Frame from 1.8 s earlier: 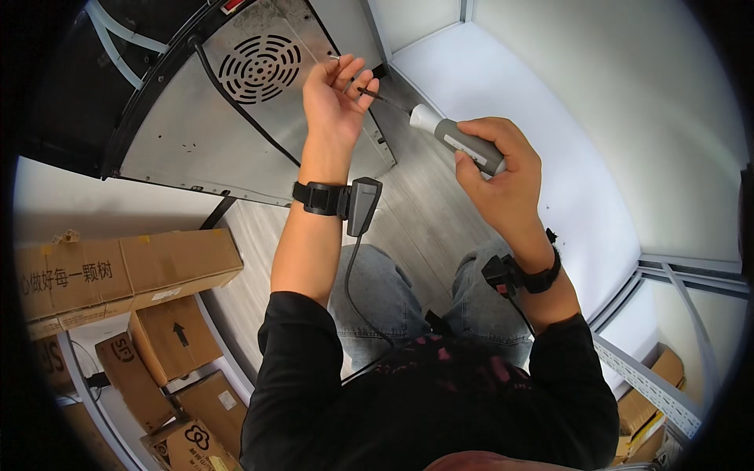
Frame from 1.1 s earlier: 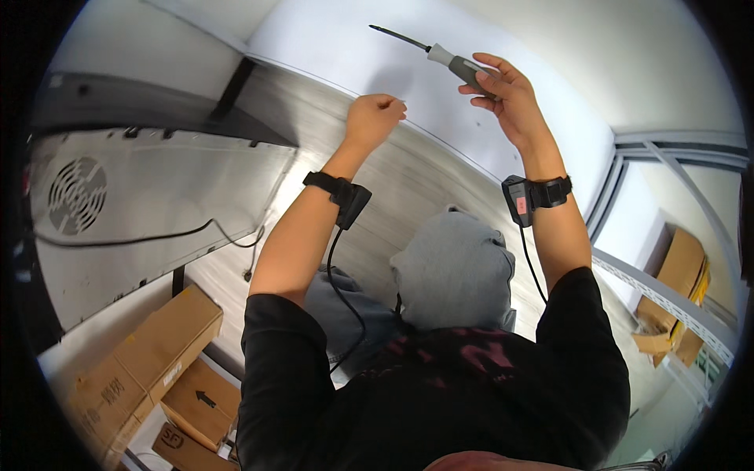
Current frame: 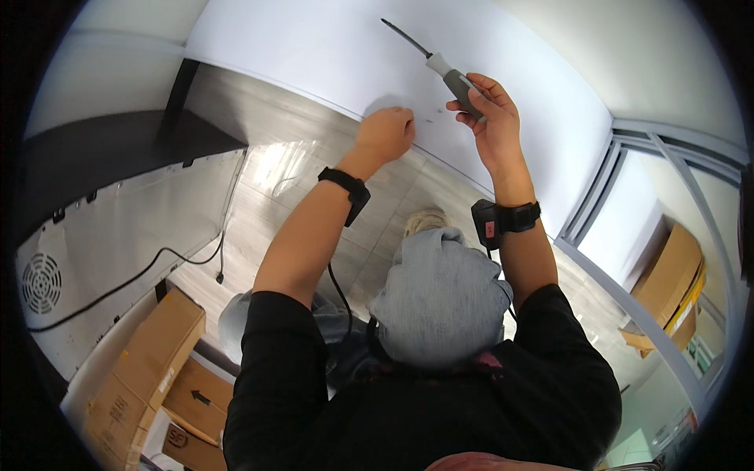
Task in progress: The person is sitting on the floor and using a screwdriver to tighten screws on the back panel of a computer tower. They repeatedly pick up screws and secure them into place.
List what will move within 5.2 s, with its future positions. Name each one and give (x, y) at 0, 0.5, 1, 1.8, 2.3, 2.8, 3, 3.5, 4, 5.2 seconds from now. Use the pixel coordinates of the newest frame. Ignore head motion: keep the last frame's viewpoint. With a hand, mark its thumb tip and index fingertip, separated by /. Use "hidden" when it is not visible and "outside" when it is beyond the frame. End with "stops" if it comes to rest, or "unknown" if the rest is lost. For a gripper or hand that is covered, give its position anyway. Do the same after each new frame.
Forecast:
gray and white screwdriver: (441, 67) (240, 143) (237, 174) (230, 181) (231, 183) (232, 183) (231, 183) (231, 179) (229, 181) (228, 188)
left hand: (410, 123)/(407, 122) (219, 152)/(233, 137) (204, 170)/(219, 159) (191, 157)/(202, 147) (190, 158)/(201, 147) (188, 158)/(201, 147) (188, 158)/(200, 146) (188, 158)/(199, 147) (188, 157)/(200, 144) (196, 155)/(203, 150)
right hand: (475, 89)/(468, 78) (261, 132)/(256, 131) (248, 173)/(254, 165) (249, 186)/(257, 185) (249, 185)/(257, 186) (250, 184)/(256, 186) (250, 185)/(256, 187) (249, 183)/(257, 180) (243, 195)/(256, 179) (240, 202)/(246, 184)

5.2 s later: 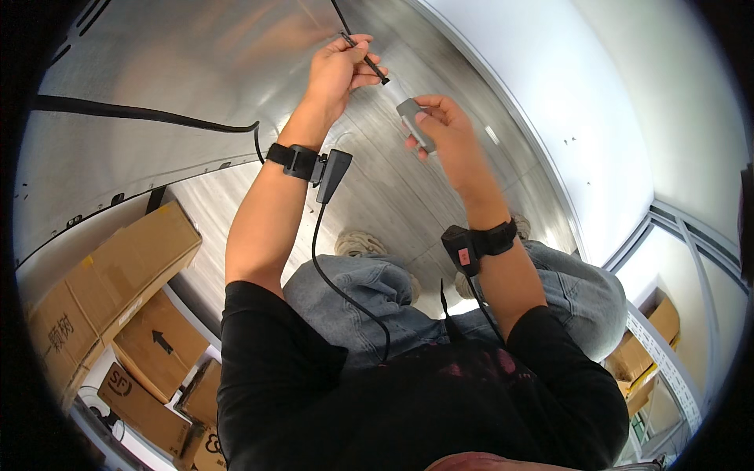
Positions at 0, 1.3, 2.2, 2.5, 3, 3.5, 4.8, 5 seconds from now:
left hand: (364, 41)/(370, 43) (366, 43)/(369, 49) (369, 38)/(371, 48) (366, 34)/(372, 45) (361, 34)/(369, 46) (360, 32)/(370, 42) (352, 38)/(362, 35) (346, 37)/(360, 36)
right hand: (412, 118)/(415, 104) (415, 124)/(407, 114) (410, 118)/(415, 103) (413, 115)/(415, 92) (406, 123)/(412, 90) (409, 119)/(411, 88) (409, 124)/(414, 99) (412, 123)/(415, 99)

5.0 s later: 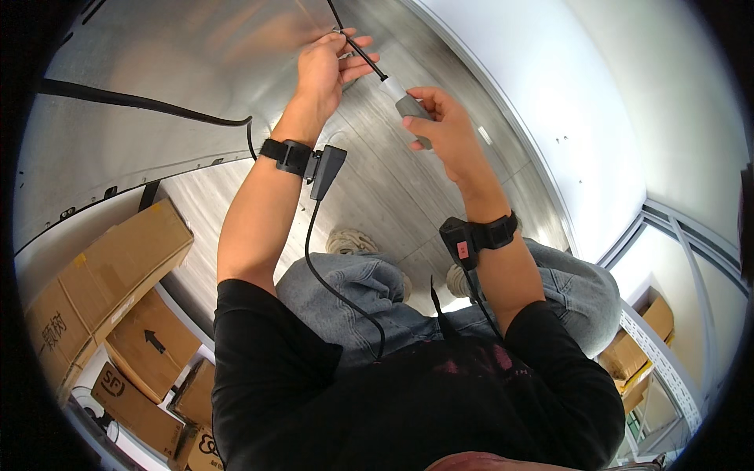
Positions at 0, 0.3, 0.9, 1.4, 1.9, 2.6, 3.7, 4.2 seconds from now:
gray and white screwdriver: (395, 91) (398, 94) (509, 128) (562, 158) (560, 162) (427, 120) (398, 76) (389, 71)
small metal screw: (342, 32) (406, 39) (503, 66) hidden hidden (569, 149) stops
left hand: (341, 34)/(354, 33) (337, 32)/(355, 35) (466, 61)/(472, 65) (534, 122)/(540, 121) (543, 135)/(546, 134) (380, 67)/(390, 75) (328, 4)/(341, 2) outside
right hand: (405, 119)/(408, 97) (413, 120)/(413, 100) (515, 152)/(517, 139) (561, 179)/(563, 170) (557, 183)/(561, 174) (443, 138)/(443, 127) (446, 117)/(421, 85) (436, 112)/(410, 85)

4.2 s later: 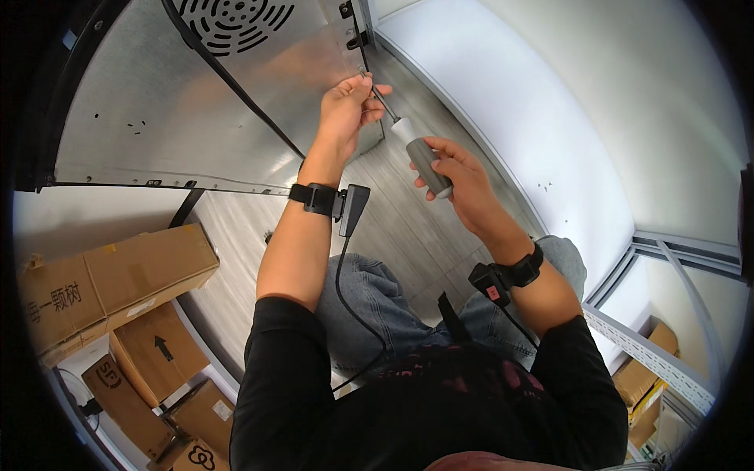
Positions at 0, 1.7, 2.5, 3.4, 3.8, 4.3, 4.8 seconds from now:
right hand: (436, 161)/(420, 143) (420, 160)/(419, 139) (415, 158)/(405, 158) (410, 164)/(415, 150) (413, 166)/(427, 144) (416, 163)/(431, 136) (421, 161)/(435, 137)

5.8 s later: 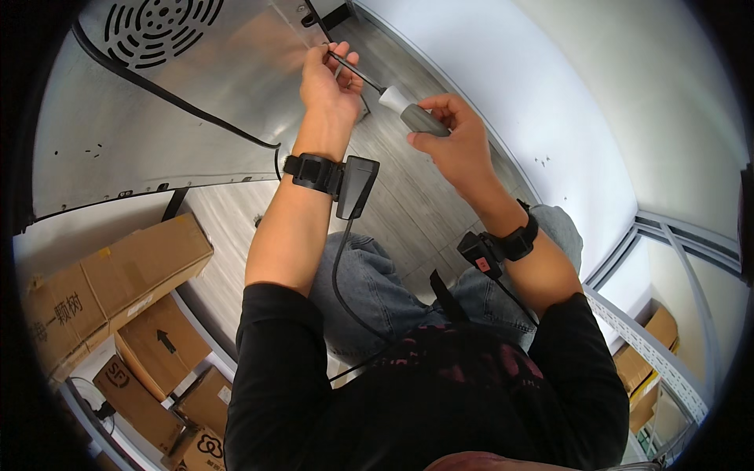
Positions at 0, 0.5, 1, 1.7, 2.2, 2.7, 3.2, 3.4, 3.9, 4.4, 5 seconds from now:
gray and white screwdriver: (394, 99) (395, 100) (396, 99) (396, 99) (402, 96) (398, 99) (399, 103) (400, 102) (593, 67) (580, 174) (581, 135)
small metal screw: (325, 45) hidden hidden (324, 46) (326, 44) (325, 43) (326, 45) (327, 45) (466, 119) (532, 171) (534, 170)
left hand: (324, 48)/(332, 47) (325, 44)/(334, 45) (324, 48)/(332, 44) (325, 51)/(332, 47) (324, 51)/(341, 41) (323, 49)/(334, 47) (325, 52)/(333, 47) (328, 53)/(338, 47) (498, 88)/(499, 92) (527, 172)/(523, 166) (510, 155)/(507, 153)
right hand: (411, 137)/(422, 111) (412, 137)/(423, 111) (411, 137)/(424, 110) (413, 139)/(424, 112) (417, 135)/(429, 110) (415, 138)/(426, 112) (416, 141)/(427, 114) (420, 140)/(431, 114) (604, 102)/(607, 86) (580, 195)/(585, 186) (586, 157)/(589, 145)

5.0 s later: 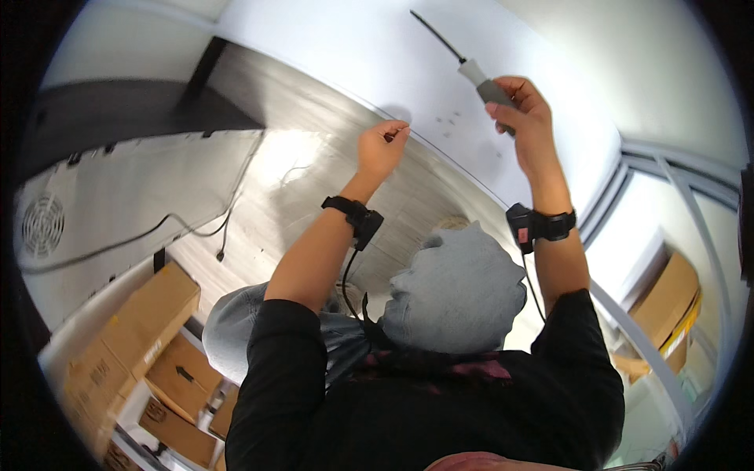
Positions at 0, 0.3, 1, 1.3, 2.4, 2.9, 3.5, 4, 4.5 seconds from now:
gray and white screwdriver: (472, 73) outside (156, 188) (146, 178) (154, 175) (151, 170) (149, 178) (141, 186) (144, 187)
left hand: (406, 128)/(404, 125) (239, 105)/(252, 100) (122, 145)/(134, 125) (124, 133)/(135, 116) (124, 135)/(135, 120) (120, 135)/(132, 122) (124, 131)/(132, 136) stops
right hand: (488, 103)/(494, 83) (282, 9)/(294, 2) (171, 207)/(182, 187) (162, 205)/(180, 178) (174, 196)/(184, 179) (177, 205)/(179, 173) (163, 215)/(177, 187) (150, 218)/(162, 180) (148, 205)/(167, 187)

